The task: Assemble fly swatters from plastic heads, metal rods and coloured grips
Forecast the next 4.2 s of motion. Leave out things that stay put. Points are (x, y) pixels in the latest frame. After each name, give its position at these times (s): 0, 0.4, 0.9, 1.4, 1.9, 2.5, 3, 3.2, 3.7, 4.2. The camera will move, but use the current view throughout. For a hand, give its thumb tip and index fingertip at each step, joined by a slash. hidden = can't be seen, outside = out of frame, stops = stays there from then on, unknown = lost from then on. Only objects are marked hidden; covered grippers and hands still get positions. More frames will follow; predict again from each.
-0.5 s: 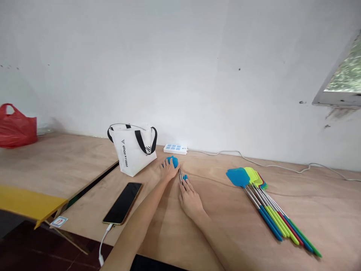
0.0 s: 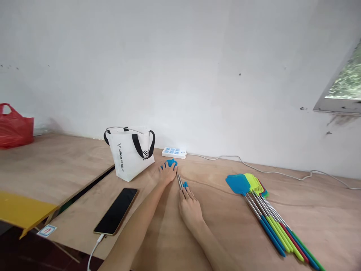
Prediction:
blue plastic swatter head: (169, 164) (167, 172) (166, 190) (166, 191) (166, 193) (164, 192) (161, 196) (158, 202) (145, 211) (145, 211)
blue plastic swatter head: (169, 166) (167, 174) (164, 193) (164, 194) (164, 195) (162, 195) (159, 199) (156, 205) (142, 217) (142, 217)
metal rod: (179, 182) (192, 188) (198, 193) (197, 192) (198, 193) (198, 193) (197, 193) (193, 198) (190, 222) (192, 224)
metal rod: (181, 181) (194, 187) (199, 191) (198, 190) (199, 191) (199, 191) (198, 192) (194, 196) (191, 219) (193, 221)
blue handle grip: (186, 186) (200, 193) (205, 198) (203, 197) (206, 197) (206, 198) (205, 198) (204, 204) (199, 226) (212, 230)
blue handle grip: (187, 184) (201, 193) (206, 198) (205, 197) (208, 198) (207, 198) (206, 199) (206, 205) (200, 229) (213, 231)
left hand: (176, 166)/(174, 164) (174, 175)/(173, 172) (175, 192)/(176, 185) (177, 194)/(178, 186) (175, 195)/(177, 184) (173, 194)/(176, 184) (170, 199)/(174, 189) (167, 205)/(174, 194) (177, 217)/(182, 208) (183, 220)/(180, 218)
right hand: (184, 201)/(179, 190) (204, 207)/(196, 198) (212, 205)/(204, 195) (209, 203)/(202, 195) (209, 202)/(204, 194) (209, 201)/(205, 193) (209, 201)/(205, 193) (208, 205)/(201, 197) (203, 225)/(195, 215) (217, 226)/(209, 219)

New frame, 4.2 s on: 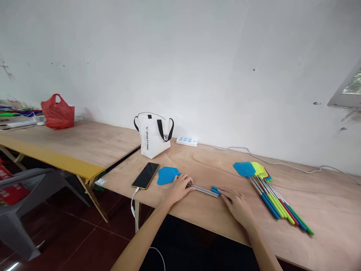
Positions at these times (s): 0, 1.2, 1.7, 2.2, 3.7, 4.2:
blue handle grip: (219, 192) (230, 192) stops
blue handle grip: (220, 190) (232, 191) stops
left hand: (195, 187)/(192, 186) (183, 182)/(181, 180) (180, 187)/(177, 189) (184, 186)/(177, 193) (184, 183)/(181, 189) (184, 182)/(181, 187)

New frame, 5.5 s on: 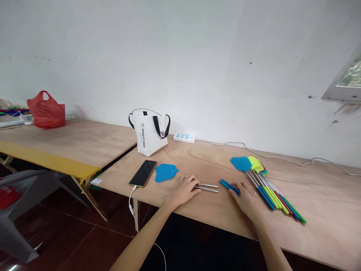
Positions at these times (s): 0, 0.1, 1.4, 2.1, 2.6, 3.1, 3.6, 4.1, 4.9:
blue handle grip: (229, 187) (229, 188) (220, 191) (214, 193) (215, 191) (217, 191) (215, 190) stops
blue handle grip: (231, 186) (231, 186) (226, 189) (226, 189) (226, 189) (226, 189) (224, 191) (226, 190) (227, 188)
left hand: (200, 190)/(200, 189) (201, 190)/(201, 188) (198, 184)/(199, 186) (201, 187)/(200, 189) (197, 182)/(195, 184) (196, 185)/(194, 187) (197, 185)/(196, 183) (196, 185)/(195, 185) (196, 182)/(195, 184)
right hand: (232, 189)/(231, 186) (231, 189)/(230, 187) (223, 191)/(221, 190) (216, 193)/(215, 194) (219, 193)/(217, 192) (221, 192)/(218, 192) (220, 191)/(218, 186) (222, 190)/(223, 189) (225, 187)/(223, 188)

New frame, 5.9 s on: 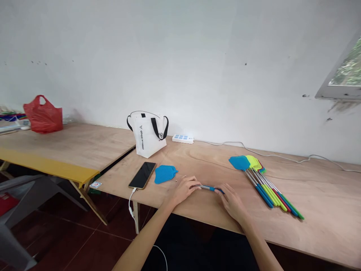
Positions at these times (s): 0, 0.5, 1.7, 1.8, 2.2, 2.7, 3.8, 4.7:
blue plastic swatter head: (165, 173) (165, 173) (165, 173) (165, 173) (165, 173) (165, 173) (169, 175) (182, 173)
metal rod: (197, 186) (197, 186) (196, 186) (196, 186) (197, 187) (197, 187) (197, 187) (212, 185)
blue handle grip: (213, 189) (213, 189) (212, 191) (212, 192) (215, 190) (215, 190) (215, 190) (240, 197)
blue handle grip: (218, 190) (215, 182) (213, 186) stops
left hand: (201, 187)/(202, 187) (196, 181)/(199, 181) (193, 186)/(197, 185) (194, 186)/(197, 185) (193, 187)/(191, 175) (194, 186)/(190, 176) (171, 183)/(169, 167) (187, 185)/(187, 162)
right hand: (217, 191)/(214, 192) (224, 187)/(220, 183) (217, 191)/(215, 190) (216, 193)/(214, 190) (217, 191)/(218, 182) (217, 192)/(217, 183) (222, 192)/(218, 191) (217, 188)/(211, 186)

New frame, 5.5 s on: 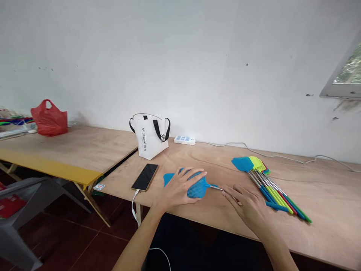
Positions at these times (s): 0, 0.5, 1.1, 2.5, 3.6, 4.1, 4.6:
blue plastic swatter head: (195, 185) (198, 187) (202, 179) (187, 184) (181, 196) stops
blue plastic swatter head: (172, 181) (172, 181) (172, 181) (172, 181) (173, 167) stops
metal rod: (232, 193) (235, 199) (238, 198) (222, 200) (213, 196) stops
metal rod: (201, 183) (201, 183) (201, 183) (201, 183) (201, 183) (211, 174) (214, 174)
blue handle grip: (275, 206) (270, 208) (274, 213) (248, 211) (231, 197) stops
blue handle grip: (218, 187) (218, 187) (218, 187) (218, 187) (218, 187) (232, 181) (244, 181)
left hand: (200, 198)/(208, 174) (202, 201)/(214, 183) (203, 181)/(197, 182) (184, 171)/(185, 170) (176, 163)/(174, 166) (176, 159)/(176, 160) (173, 157)/(174, 156)
right hand: (227, 195)/(220, 188) (223, 195)/(214, 191) (227, 192)/(221, 192) (210, 195)/(207, 197) (219, 190)/(218, 184) (235, 180)/(234, 182) (248, 181)/(248, 181)

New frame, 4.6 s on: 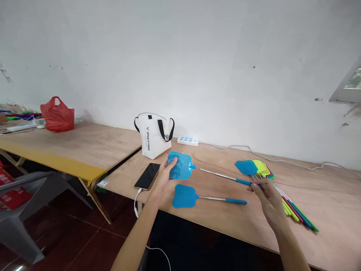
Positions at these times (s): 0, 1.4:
blue plastic swatter head: (180, 166) (196, 176)
metal rod: (224, 177) (232, 193)
blue handle grip: (249, 184) (263, 208)
left hand: (177, 158)/(178, 156) (195, 168)/(194, 169)
right hand: (253, 185)/(253, 186) (232, 196)/(226, 191)

